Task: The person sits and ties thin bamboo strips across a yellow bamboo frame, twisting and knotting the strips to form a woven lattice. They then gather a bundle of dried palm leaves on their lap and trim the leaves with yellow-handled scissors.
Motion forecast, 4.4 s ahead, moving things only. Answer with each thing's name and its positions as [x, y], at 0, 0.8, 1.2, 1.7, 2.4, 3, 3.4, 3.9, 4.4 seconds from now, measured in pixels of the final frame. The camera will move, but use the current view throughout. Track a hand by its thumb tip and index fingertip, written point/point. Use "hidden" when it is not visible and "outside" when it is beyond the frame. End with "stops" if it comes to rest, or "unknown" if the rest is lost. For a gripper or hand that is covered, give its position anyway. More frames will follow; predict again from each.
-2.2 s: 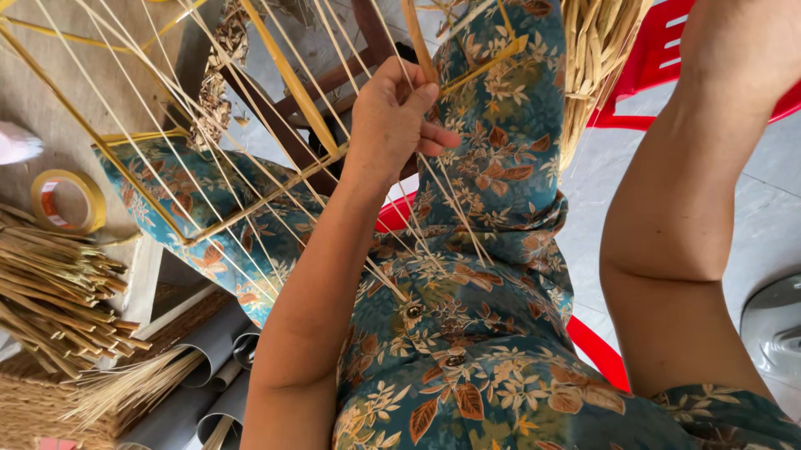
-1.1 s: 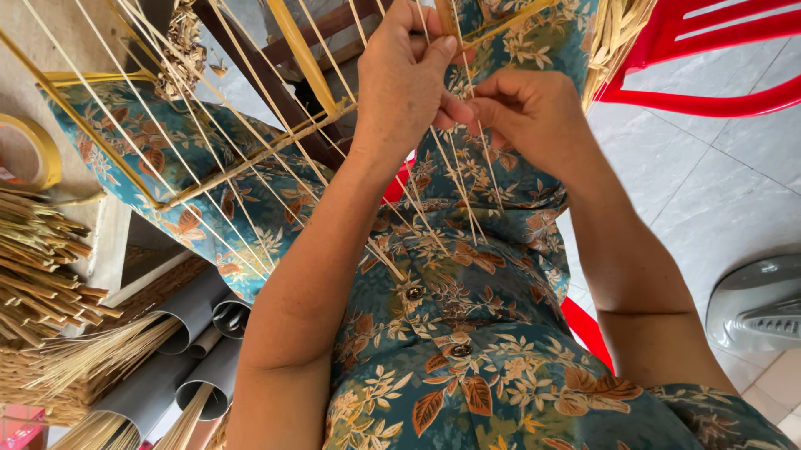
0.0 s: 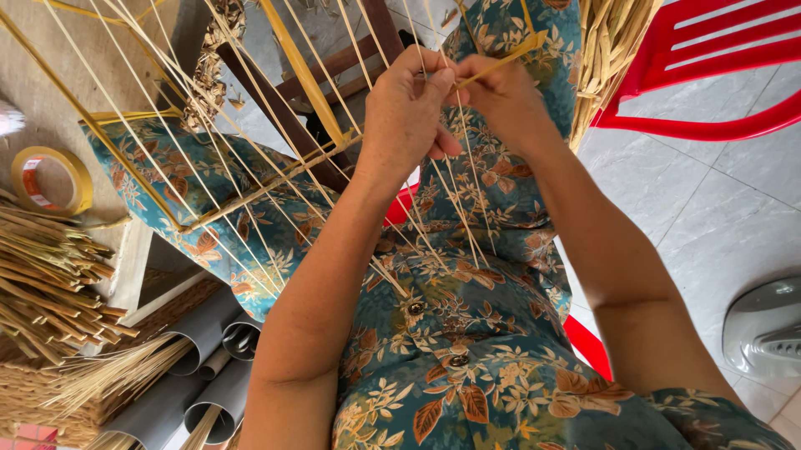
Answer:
yellow frame with bamboo lattice: [282, 75] [288, 72] [292, 72] [290, 67] [296, 63] [309, 43] [304, 48] [281, 46] [294, 51]
flat dried binding leaf: [448, 45] [475, 41] [487, 101] [474, 62] [501, 80] [475, 4] stops
thin bamboo strip: [463, 125] [473, 136] [474, 135] [484, 156] [476, 176] hidden hidden hidden hidden
thin bamboo strip: hidden hidden hidden hidden hidden hidden [626, 102] [747, 51] [612, 126]
left hand: [444, 74]/[452, 74] [468, 78]/[457, 79] [450, 95]/[438, 59] [473, 105]/[482, 69] [483, 94]/[469, 63] [484, 76]/[477, 81] [481, 75]/[478, 78] stops
right hand: [455, 90]/[446, 80] [496, 100]/[493, 57] [505, 108]/[502, 107] [547, 42]/[513, 70] [511, 77]/[498, 95] [641, 65]/[635, 66] [629, 78]/[625, 81] outside [726, 10]/[721, 1]

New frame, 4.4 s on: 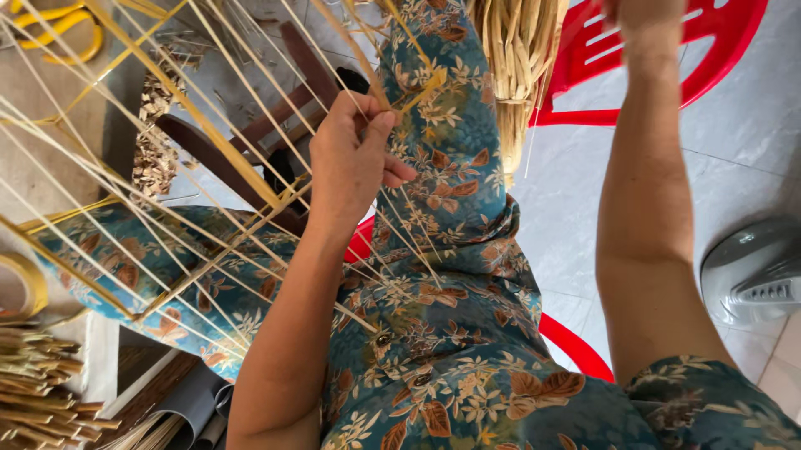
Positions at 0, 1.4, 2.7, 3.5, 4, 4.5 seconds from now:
yellow frame with bamboo lattice: [206, 131] [223, 123] [216, 146] [221, 163] [226, 166] [219, 160]
flat dried binding leaf: [363, 60] [367, 59] [371, 72] [377, 91] [375, 100] hidden
thin bamboo strip: [536, 125] [615, 53] [442, 62] [416, 144] [422, 163] [415, 161]
left hand: [387, 112]/[384, 116] [396, 117]/[392, 120] [394, 118]/[389, 119] [392, 119]/[378, 111] [384, 119]/[367, 113] [383, 118]/[376, 88]
right hand: [603, 10]/[597, 2] [586, 65]/[579, 67] [504, 2]/[482, 12] [422, 159]/[420, 158] [436, 196]/[429, 202] [441, 157]/[424, 143]

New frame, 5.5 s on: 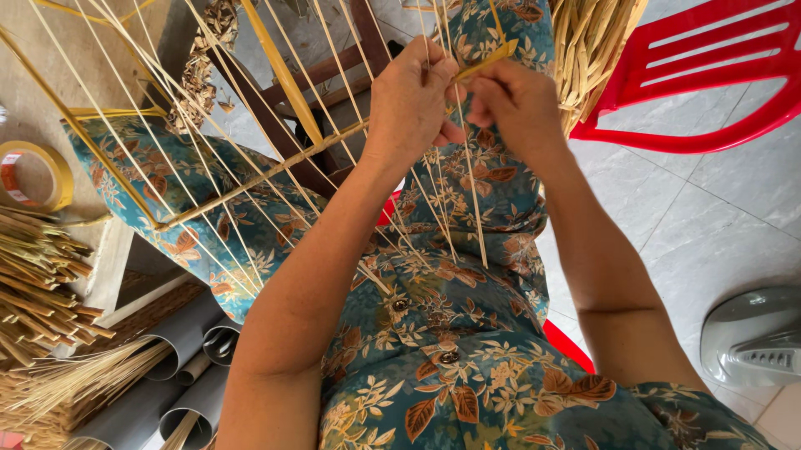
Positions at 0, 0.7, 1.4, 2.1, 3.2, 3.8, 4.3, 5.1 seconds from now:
yellow frame with bamboo lattice: [263, 72] [260, 63] [260, 60] [266, 57] outside outside outside outside
flat dried binding leaf: hidden [463, 27] [511, 58] [494, 84] hidden hidden hidden hidden
thin bamboo strip: [464, 131] [470, 119] [469, 130] [461, 103] hidden hidden hidden hidden
left hand: [450, 63]/[452, 70] [467, 62]/[455, 65] [451, 93]/[468, 53] [456, 65]/[441, 7] [446, 51]/outside [80, 136]/[85, 113] [35, 115]/[44, 101] [248, 339]/[266, 303]
right hand: [482, 79]/[474, 82] [512, 60]/[492, 66] [519, 43]/[498, 55] [512, 80]/[507, 89] [498, 20]/[501, 10] outside outside outside

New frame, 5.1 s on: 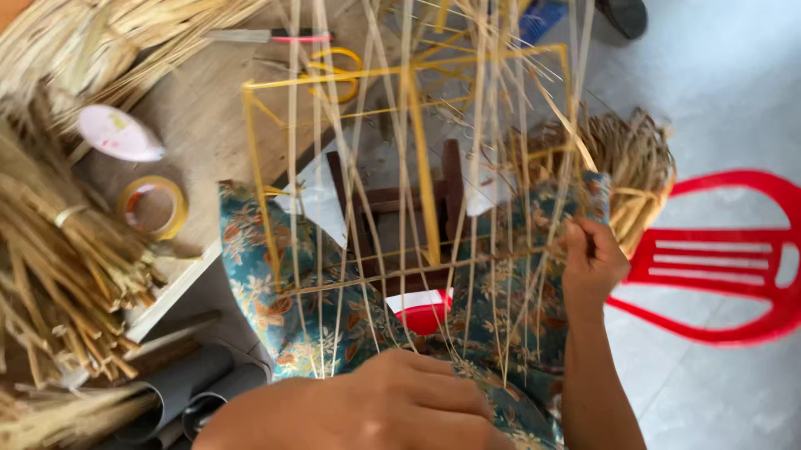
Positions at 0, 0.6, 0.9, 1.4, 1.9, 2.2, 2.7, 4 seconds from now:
yellow frame with bamboo lattice: [419, 169] [404, 177] [404, 167] [440, 139] [462, 146] [461, 159] [424, 175] [437, 160]
left hand: outside [541, 257]/[532, 214] [542, 236]/[532, 229] [450, 249]/[456, 224] outside outside outside outside
right hand: [573, 223]/[573, 221] [561, 238]/[563, 231] [562, 227]/[564, 221] [599, 211]/[600, 214] [617, 211]/[610, 208] [615, 213]/[614, 215] [589, 224]/[589, 225] [593, 207]/[598, 205]

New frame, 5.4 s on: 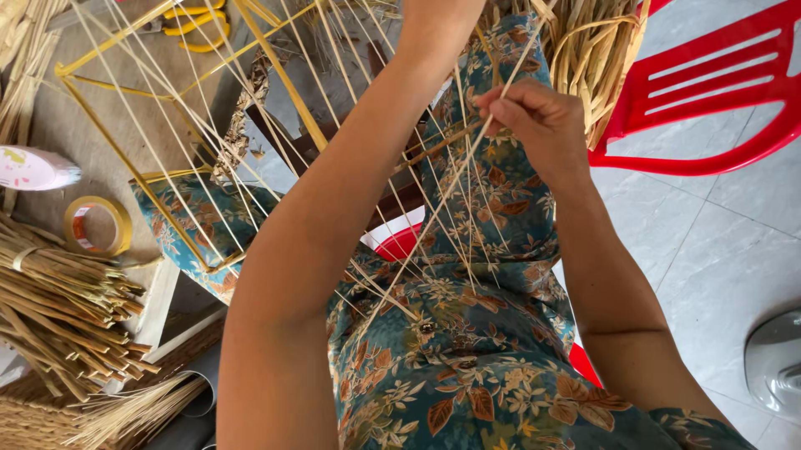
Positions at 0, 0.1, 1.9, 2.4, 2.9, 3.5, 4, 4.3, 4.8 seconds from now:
yellow frame with bamboo lattice: [294, 106] [294, 106] [291, 117] [289, 123] [303, 141] [303, 139] [300, 133] [300, 128] [300, 127]
flat dried binding leaf: hidden hidden [476, 78] [476, 81] [478, 99] [470, 97] [465, 89] hidden hidden
thin bamboo strip: [483, 129] [490, 115] hidden hidden hidden [496, 155] stops

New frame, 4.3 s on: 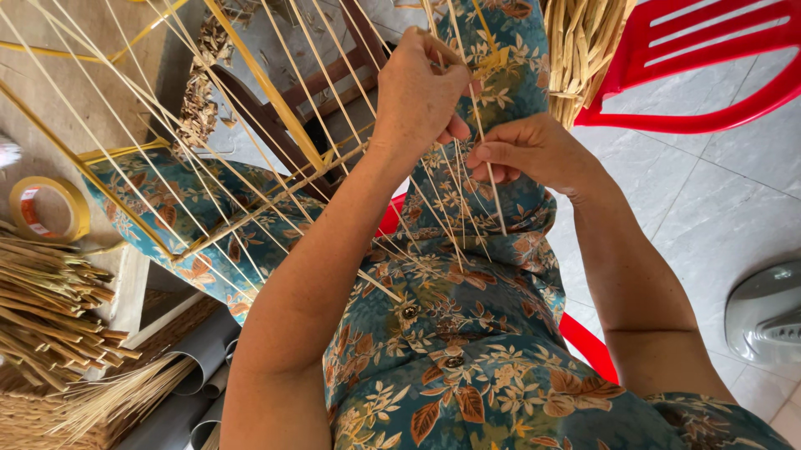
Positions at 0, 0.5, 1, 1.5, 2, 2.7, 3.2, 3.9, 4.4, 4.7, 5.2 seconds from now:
flat dried binding leaf: hidden hidden hidden hidden hidden hidden [452, 37] [499, 82] [494, 45] [497, 60] [502, 82]
thin bamboo strip: [476, 110] [478, 111] [481, 111] [482, 114] [484, 116] [485, 119] [481, 100] [484, 113] [481, 118] [485, 128] [479, 129]
left hand: [461, 68]/[446, 61] [460, 64]/[454, 64] [463, 62]/[458, 69] [459, 59]/[449, 55] [459, 62]/[465, 60] [468, 50]/[470, 62] [478, 66]/[459, 57] [461, 52]/[455, 36] [493, 60]/[473, 52] [486, 53]/[466, 43] [486, 54]/[489, 62]
right hand: [484, 143]/[475, 153] [475, 97]/[474, 84] [478, 96]/[478, 75] [489, 90]/[476, 71] [469, 85]/[457, 59] [491, 84]/[486, 90] [497, 11]/[490, 43] [516, 79]/[514, 92] [508, 12]/[502, 44] [535, 57]/[525, 68] [513, 76]/[512, 85]

